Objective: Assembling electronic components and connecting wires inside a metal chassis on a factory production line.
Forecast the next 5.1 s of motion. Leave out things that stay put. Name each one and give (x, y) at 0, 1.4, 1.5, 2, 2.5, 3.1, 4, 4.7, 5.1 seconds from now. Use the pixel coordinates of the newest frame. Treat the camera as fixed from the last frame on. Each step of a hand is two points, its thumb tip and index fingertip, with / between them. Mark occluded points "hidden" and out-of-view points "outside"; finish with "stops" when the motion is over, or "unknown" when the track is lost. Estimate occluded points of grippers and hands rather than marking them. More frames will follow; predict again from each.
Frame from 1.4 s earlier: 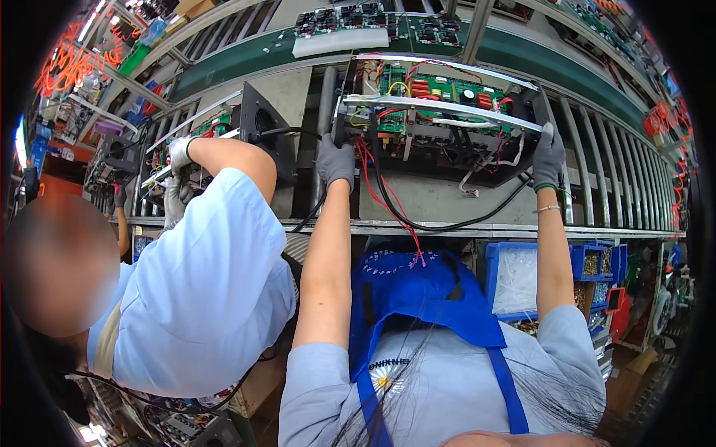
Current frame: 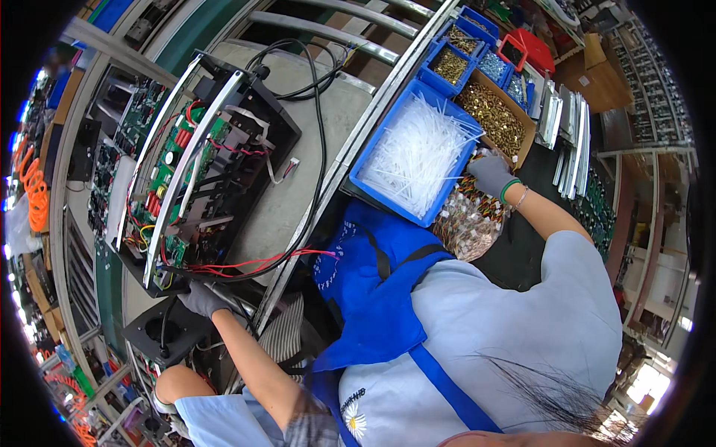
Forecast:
short wire harness with white connectors: (468, 179) (211, 266) (199, 252) (164, 168) (168, 174) hidden hidden hidden hidden
left hand: (188, 276)/(180, 275) (211, 274)/(206, 262) (198, 259)/(195, 244) (129, 232)/(103, 254) (135, 231)/(123, 251) (136, 231)/(119, 250) (138, 239)/(122, 254) (133, 226)/(115, 225) (139, 214)/(148, 205)
right hand: (481, 180)/(476, 174) (220, 263)/(209, 257) (208, 248)/(195, 240) (163, 159)/(163, 152) (170, 165)/(171, 157) (175, 161)/(174, 158) (172, 176)/(168, 175) (165, 197)/(142, 195) (173, 176)/(174, 161)

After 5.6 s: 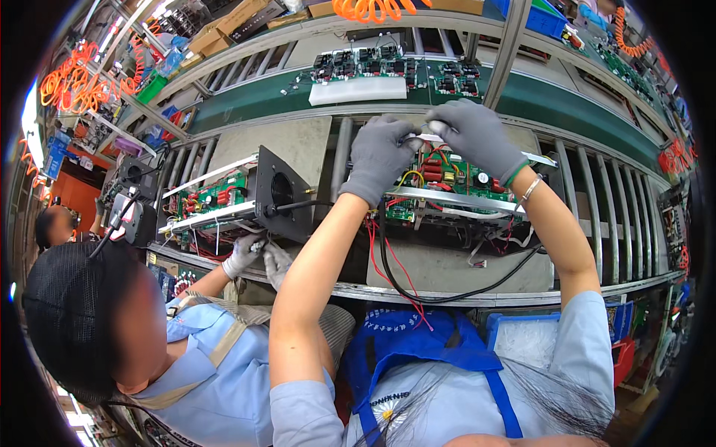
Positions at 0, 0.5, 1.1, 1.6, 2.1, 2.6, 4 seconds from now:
short wire harness with white connectors: (423, 136) (412, 151) hidden hidden hidden hidden hidden
left hand: (417, 142)/(414, 130) (405, 160)/(406, 147) (373, 151)/(350, 133) (371, 149)/(360, 138) (369, 150)/(361, 137) (373, 151)/(362, 137) (376, 150)/(373, 147)
right hand: (435, 129)/(438, 124) (422, 156)/(425, 154) (428, 159)/(432, 156) (423, 162)/(430, 157) (424, 160)/(433, 154) (428, 165)/(434, 159) (429, 166)/(429, 162)

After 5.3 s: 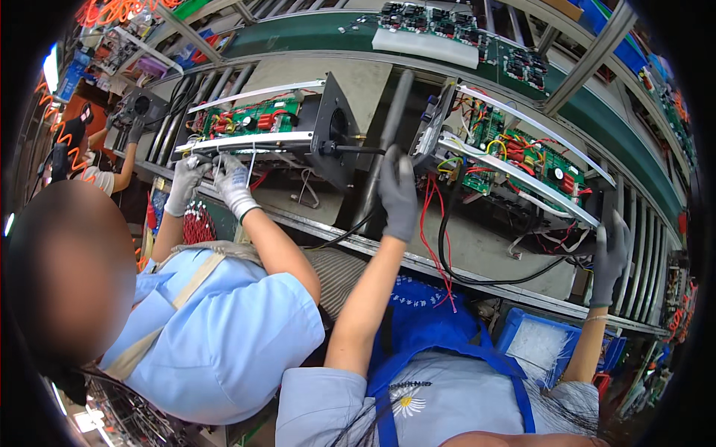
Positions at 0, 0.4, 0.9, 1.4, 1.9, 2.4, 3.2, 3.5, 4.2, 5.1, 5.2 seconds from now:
black chassis with silver top rails: (515, 170) (511, 167) (513, 172) (368, 85) stops
left hand: (407, 160)/(399, 149) (490, 234)/(480, 216) (417, 283)/(411, 274) (321, 381)/(319, 382) (336, 398)/(336, 394) (327, 413)/(329, 411) (379, 433)/(384, 428) outside outside outside outside
right hand: (605, 224)/(615, 206) (612, 206)/(613, 194) (614, 196)/(612, 186) (388, 201)/(376, 184) (410, 334)/(410, 330) (306, 396)/(307, 389) (284, 390)/(286, 385) (293, 402)/(292, 396) outside outside outside

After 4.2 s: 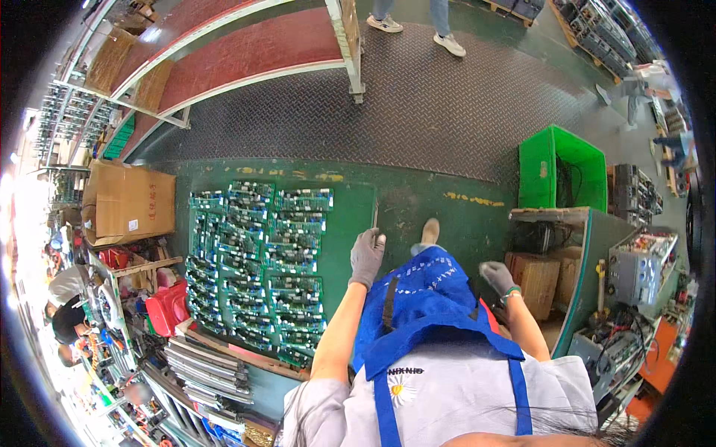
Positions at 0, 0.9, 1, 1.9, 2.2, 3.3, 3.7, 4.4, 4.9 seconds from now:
left hand: (382, 237)/(375, 231) (313, 143)/(315, 146) (293, 127)/(294, 130) (190, 195)/(192, 199) (180, 240)/(186, 241) (175, 306)/(179, 301) (180, 322)/(185, 319) (186, 349)/(191, 347) (197, 399)/(203, 399)
right hand: (482, 271)/(481, 273) (384, 61)/(387, 64) (368, 63)/(371, 65) (192, 112)/(192, 109) (133, 218)/(137, 219) (138, 258)/(137, 256) (147, 314)/(149, 311) (139, 323)/(139, 323) (156, 380)/(157, 379)

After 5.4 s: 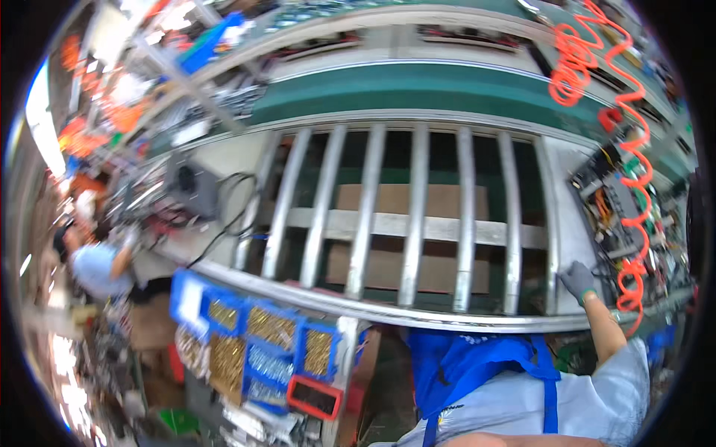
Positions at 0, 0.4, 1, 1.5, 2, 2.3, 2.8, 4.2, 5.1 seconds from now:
open chassis with green board and white posts: (618, 212) (618, 212) (618, 212) (618, 212) (604, 193) (609, 196) (589, 196) (368, 208) (472, 229)
light gray metal pallet: (582, 229) (584, 241) (574, 230) (587, 257) (576, 251) (577, 252) (549, 265) (439, 266) (500, 283)
thick black power cable: (594, 270) (594, 270) (594, 270) (594, 270) (594, 270) (594, 270) (594, 270) (594, 270) (516, 282)
left hand: (354, 357)/(370, 358) (376, 362)/(388, 366) (434, 324)/(439, 324) (607, 312)/(613, 295) (609, 315)/(610, 297) (607, 315)/(604, 303) (564, 311)/(565, 296) (498, 253)/(490, 235) (553, 321)/(547, 298)
right hand: (558, 274)/(569, 274) (556, 281)/(570, 281) (541, 268)/(554, 273) (596, 319)/(600, 314) (656, 309)/(670, 307) (664, 336)/(674, 325) (664, 307)/(666, 295) (500, 257)/(520, 213) (571, 255)/(579, 234)

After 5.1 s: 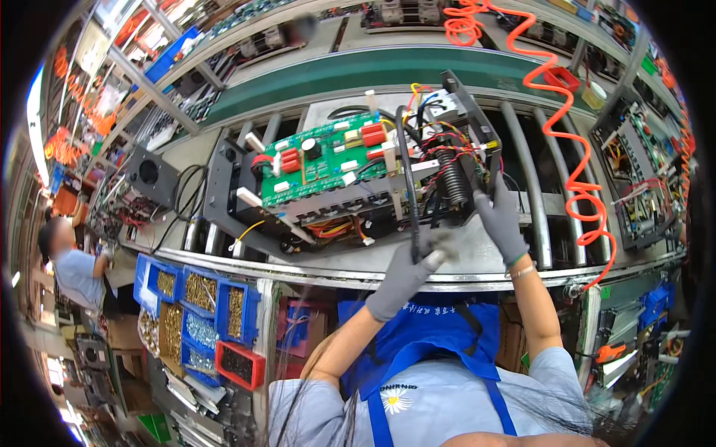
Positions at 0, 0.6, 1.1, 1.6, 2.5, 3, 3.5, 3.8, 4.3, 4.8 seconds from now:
thick black power cable: (414, 229) (344, 64) (349, 91) (344, 102) (344, 102) (344, 102) (344, 102) (344, 102) (344, 102) hidden
long twisted multicolored wire bundle: (447, 145) (447, 145) (447, 145) (451, 153) (458, 169) (467, 191) (527, 235) (530, 243) (516, 234) (492, 241)
right hand: (479, 193)/(486, 170) (516, 2)/(504, 4) (401, 61)/(401, 60) (448, 108)/(438, 96) (438, 223)/(428, 204) (430, 210)/(428, 222) (517, 246)/(496, 262) (461, 257)/(454, 248) (479, 235)/(478, 228) (474, 242)/(475, 232)

